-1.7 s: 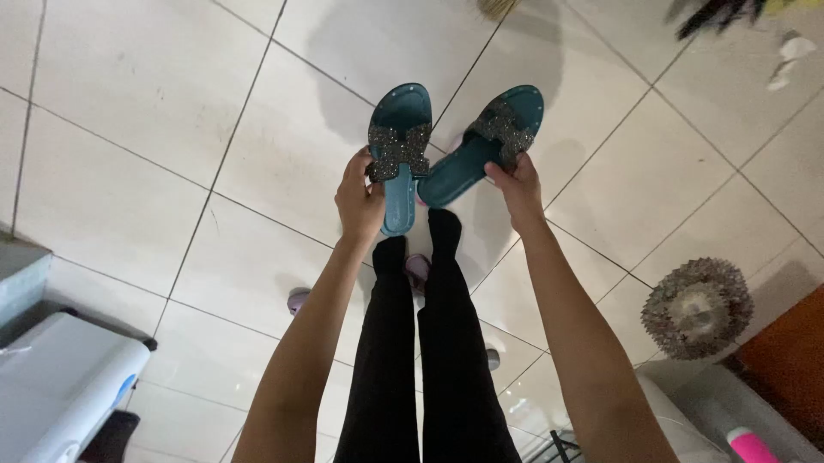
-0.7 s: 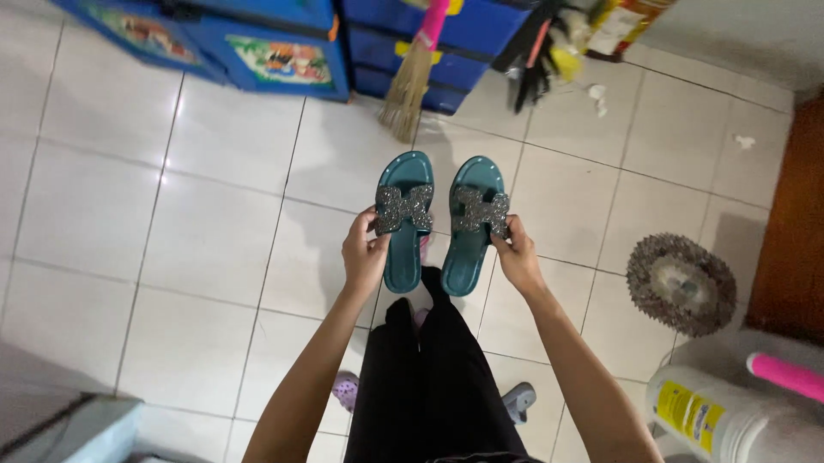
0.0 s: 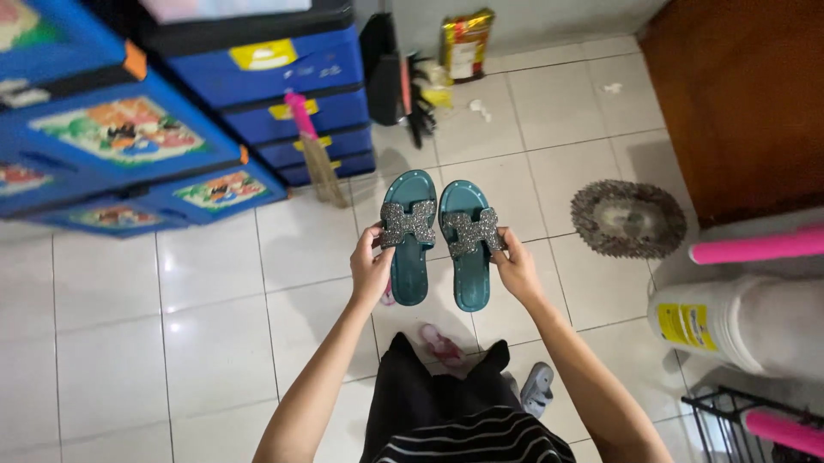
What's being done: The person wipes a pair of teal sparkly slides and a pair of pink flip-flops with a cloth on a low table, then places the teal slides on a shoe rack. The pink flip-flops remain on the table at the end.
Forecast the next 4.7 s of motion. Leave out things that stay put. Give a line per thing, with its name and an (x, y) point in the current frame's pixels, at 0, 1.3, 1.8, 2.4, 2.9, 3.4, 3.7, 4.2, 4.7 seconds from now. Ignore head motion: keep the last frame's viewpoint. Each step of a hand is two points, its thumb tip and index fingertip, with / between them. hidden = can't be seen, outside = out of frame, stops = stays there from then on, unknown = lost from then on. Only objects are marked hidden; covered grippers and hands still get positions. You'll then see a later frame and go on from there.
teal slide with sparkly strap: (409, 237) (775, 236) outside outside outside outside outside outside outside
teal slide with sparkly strap: (470, 243) outside outside outside outside outside outside outside outside
left hand: (395, 241)/(386, 232) outside outside outside outside outside outside outside outside
right hand: (495, 248)/(493, 236) outside outside outside outside outside outside outside outside

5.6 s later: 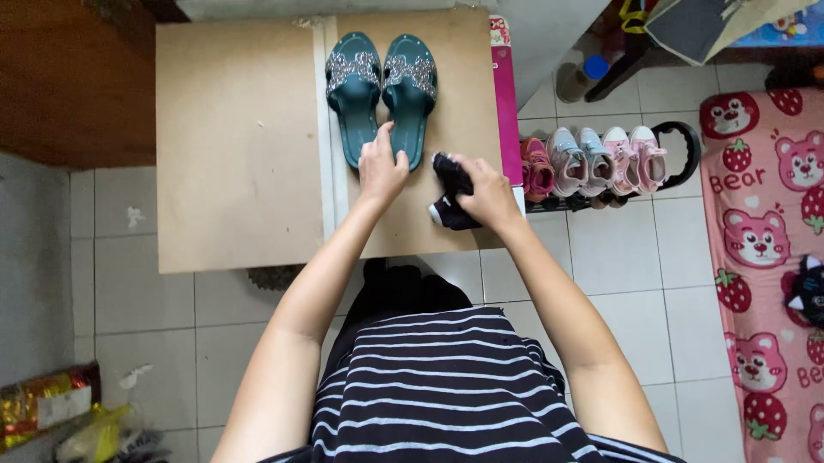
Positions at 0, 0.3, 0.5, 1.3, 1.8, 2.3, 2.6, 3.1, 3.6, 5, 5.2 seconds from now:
teal slide with sparkly strap: (408, 100) (414, 107) (414, 106) (414, 85) (412, 85) (413, 86) (411, 81) (411, 68) (415, 76) (413, 73) (419, 90)
black cloth with white trim: (455, 194) (470, 155) (448, 134) (455, 135) (437, 138) (441, 137) (447, 127) (461, 103) (463, 117) (467, 110) (471, 133)
left hand: (400, 156)/(392, 126) (404, 158)/(401, 128) (401, 146)/(403, 124) (395, 104)/(396, 70) (390, 93)/(392, 63) (393, 97)/(395, 65) (394, 96)/(395, 65) (404, 97)/(396, 64) (400, 98)/(394, 64) (396, 96)/(395, 62) (397, 101)/(400, 70)
right hand: (460, 197)/(453, 160) (476, 161)/(482, 117) (452, 137)/(451, 93) (409, 116)/(411, 103) (412, 128)/(407, 100) (410, 117)/(421, 92) (396, 130)/(404, 91) (399, 100)/(417, 98) (398, 140)/(410, 82) (406, 92)/(410, 90) (412, 124)/(407, 97)

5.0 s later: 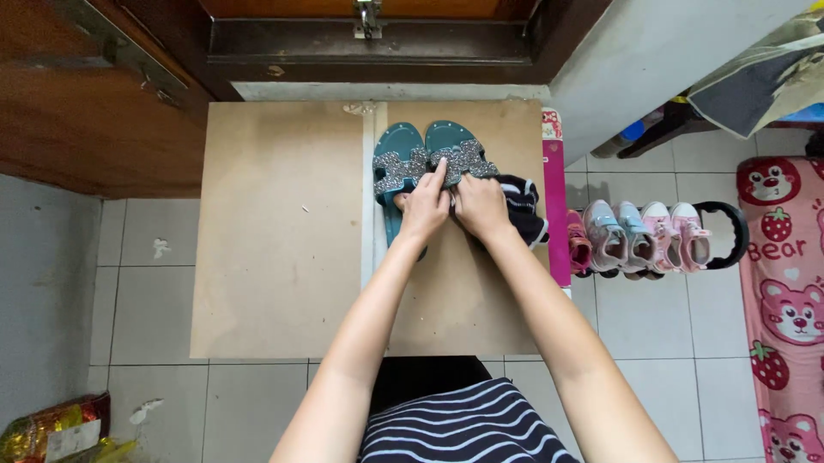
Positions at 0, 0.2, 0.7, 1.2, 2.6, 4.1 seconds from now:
teal slide with sparkly strap: (463, 172) (469, 189) (461, 185) (464, 188) (471, 235) (468, 255)
black cloth with white trim: (515, 208) (521, 240) (525, 236) (526, 267) (563, 266) (563, 246)
left hand: (444, 193)/(446, 160) (444, 198)/(450, 168) (440, 199)/(451, 171) (441, 197)/(451, 168) (450, 219)/(476, 198) (454, 249)/(455, 231)
right hand: (456, 192)/(459, 189) (462, 231)/(459, 206) (458, 216)/(458, 192) (466, 279)/(462, 253) (599, 225)/(586, 219) (512, 247)/(504, 218)

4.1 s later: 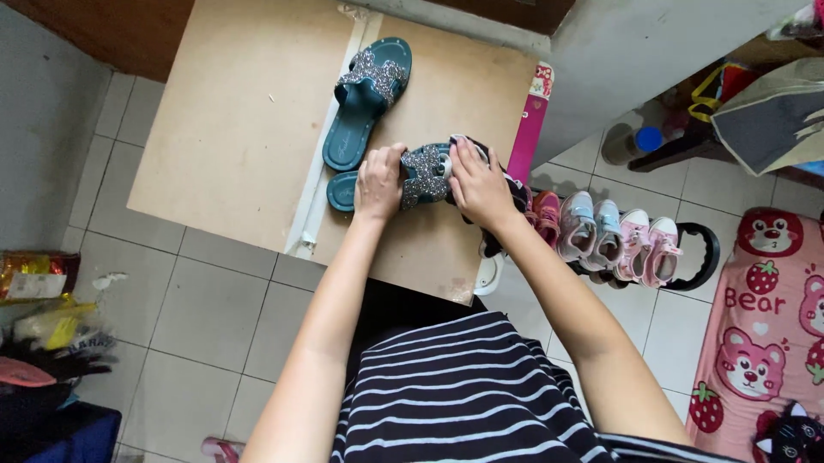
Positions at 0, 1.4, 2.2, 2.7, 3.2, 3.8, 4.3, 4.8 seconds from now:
teal slide with sparkly strap: (409, 179) (407, 174) (406, 173) (406, 173) (406, 173) (404, 173) (407, 174) (438, 148)
black cloth with white trim: (500, 190) (485, 187) (480, 195) (477, 186) (473, 190) (474, 191) (480, 221) (467, 152)
left hand: (398, 170)/(402, 149) (412, 158)/(408, 146) (405, 152)/(405, 141) (406, 152)/(405, 141) (406, 154)/(405, 144) (400, 150)/(401, 143) (397, 149)/(399, 144) (421, 151)/(414, 134)
right hand: (451, 178)/(450, 147) (445, 149)/(446, 139) (443, 176)/(446, 168) (436, 156)/(444, 146) (443, 157)/(448, 147) (446, 158)/(451, 150) (463, 192)/(469, 181) (459, 121)/(468, 101)

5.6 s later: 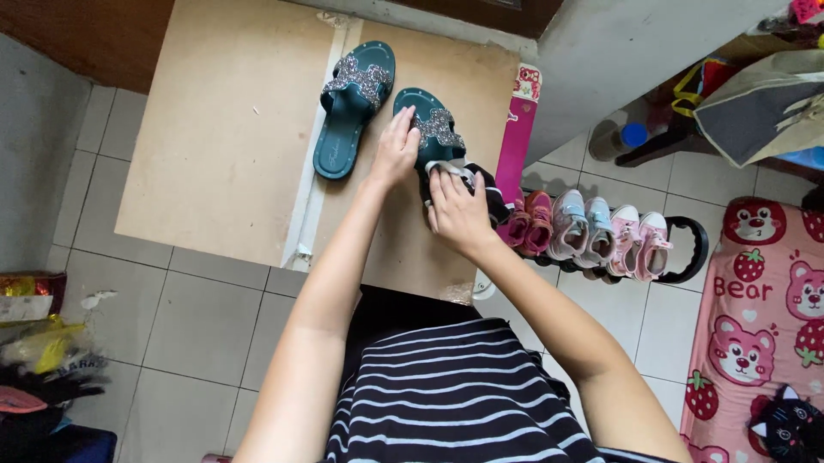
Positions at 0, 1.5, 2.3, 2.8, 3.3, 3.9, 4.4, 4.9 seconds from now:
teal slide with sparkly strap: (352, 108) (352, 108) (352, 108) (352, 108) (352, 108) (355, 102) (353, 113) (340, 129)
black cloth with white trim: (474, 190) (475, 176) (481, 174) (495, 182) (506, 209) (458, 210) (416, 188) (391, 205)
left hand: (416, 130)/(415, 106) (399, 131)/(411, 111) (411, 132)/(409, 109) (423, 137)/(411, 111) (433, 140)/(413, 110) (363, 122)/(359, 82) (326, 99)/(335, 66) (325, 138)/(311, 96)
right hand: (431, 205)/(432, 168) (427, 194)/(424, 160) (423, 201)/(435, 147) (407, 179)/(424, 141) (452, 222)/(453, 186) (461, 172)/(453, 181) (423, 147)/(414, 159) (326, 201)/(328, 169)

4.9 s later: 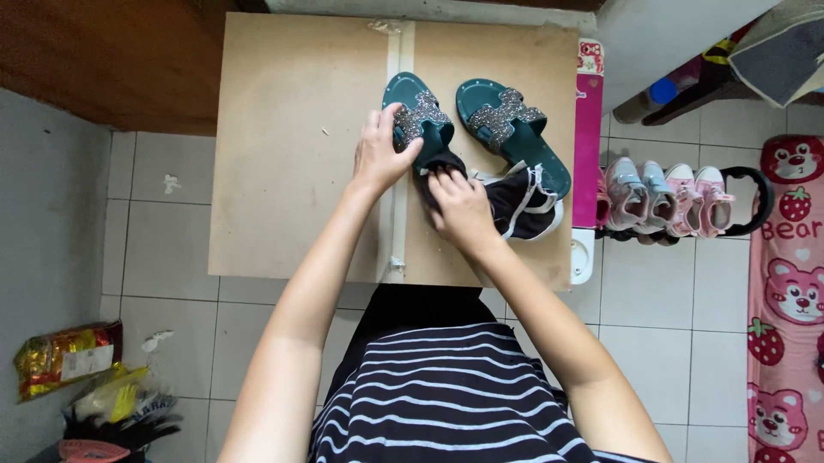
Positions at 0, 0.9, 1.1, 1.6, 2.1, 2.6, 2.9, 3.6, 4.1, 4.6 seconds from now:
black cloth with white trim: (500, 202) (480, 174) (478, 174) (478, 172) (478, 170) (478, 170) (478, 183) (489, 200) (487, 188) (484, 179)
left hand: (419, 145)/(401, 105) (414, 113)/(401, 104) (412, 112)/(399, 104) (418, 119)/(404, 105) (416, 115)/(403, 103) (414, 118)/(401, 99) (417, 122)/(402, 98) (423, 140)/(401, 96) stops
right hand: (429, 209)/(430, 176) (392, 201)/(407, 149) (413, 224)/(420, 166) (370, 168)/(402, 129) (390, 191)/(414, 140) (396, 205)/(409, 150) (411, 221)/(424, 171) (430, 242)/(445, 189) (418, 211)/(430, 162) (388, 184)/(411, 144)

